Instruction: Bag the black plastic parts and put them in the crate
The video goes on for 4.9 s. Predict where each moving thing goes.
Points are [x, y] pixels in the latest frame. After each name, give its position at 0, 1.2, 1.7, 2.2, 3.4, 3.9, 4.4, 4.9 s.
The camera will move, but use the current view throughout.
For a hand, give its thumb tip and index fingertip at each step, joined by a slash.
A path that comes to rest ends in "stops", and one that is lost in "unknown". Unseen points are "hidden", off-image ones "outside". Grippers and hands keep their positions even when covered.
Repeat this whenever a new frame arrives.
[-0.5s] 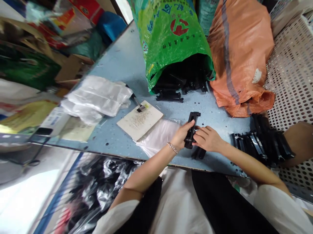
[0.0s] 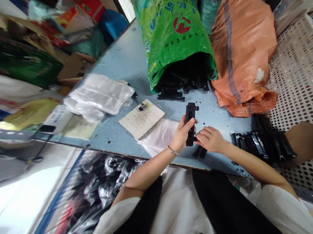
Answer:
black plastic part: hidden [190, 131] [186, 129] [194, 144] hidden hidden hidden hidden
black plastic part: hidden hidden hidden hidden [186, 134] [188, 144] hidden hidden
black plastic part: hidden hidden hidden hidden [185, 112] [185, 113] [195, 136] [187, 136]
left hand: [194, 118]/[193, 120] [193, 129]/[191, 121] [186, 123]/[188, 123] [190, 139]/[192, 130] [190, 126]/[188, 123] [188, 140]/[184, 130] [199, 129]/[199, 130] [188, 124]/[191, 129]
right hand: [193, 144]/[196, 142] [193, 124]/[195, 119] [187, 151]/[193, 145] [205, 87]/[206, 88] [188, 150]/[192, 152] [192, 113]/[189, 108] [202, 130]/[202, 129] [187, 154]/[191, 150]

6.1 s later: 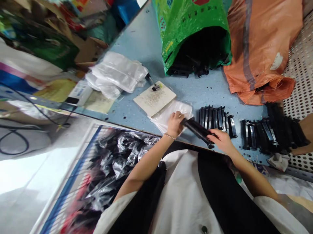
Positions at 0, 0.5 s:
black plastic part: [198, 131] [188, 130]
left hand: [186, 119]/[186, 121] [173, 121]/[174, 120]
right hand: [208, 136]/[206, 133] [194, 138]/[195, 141]

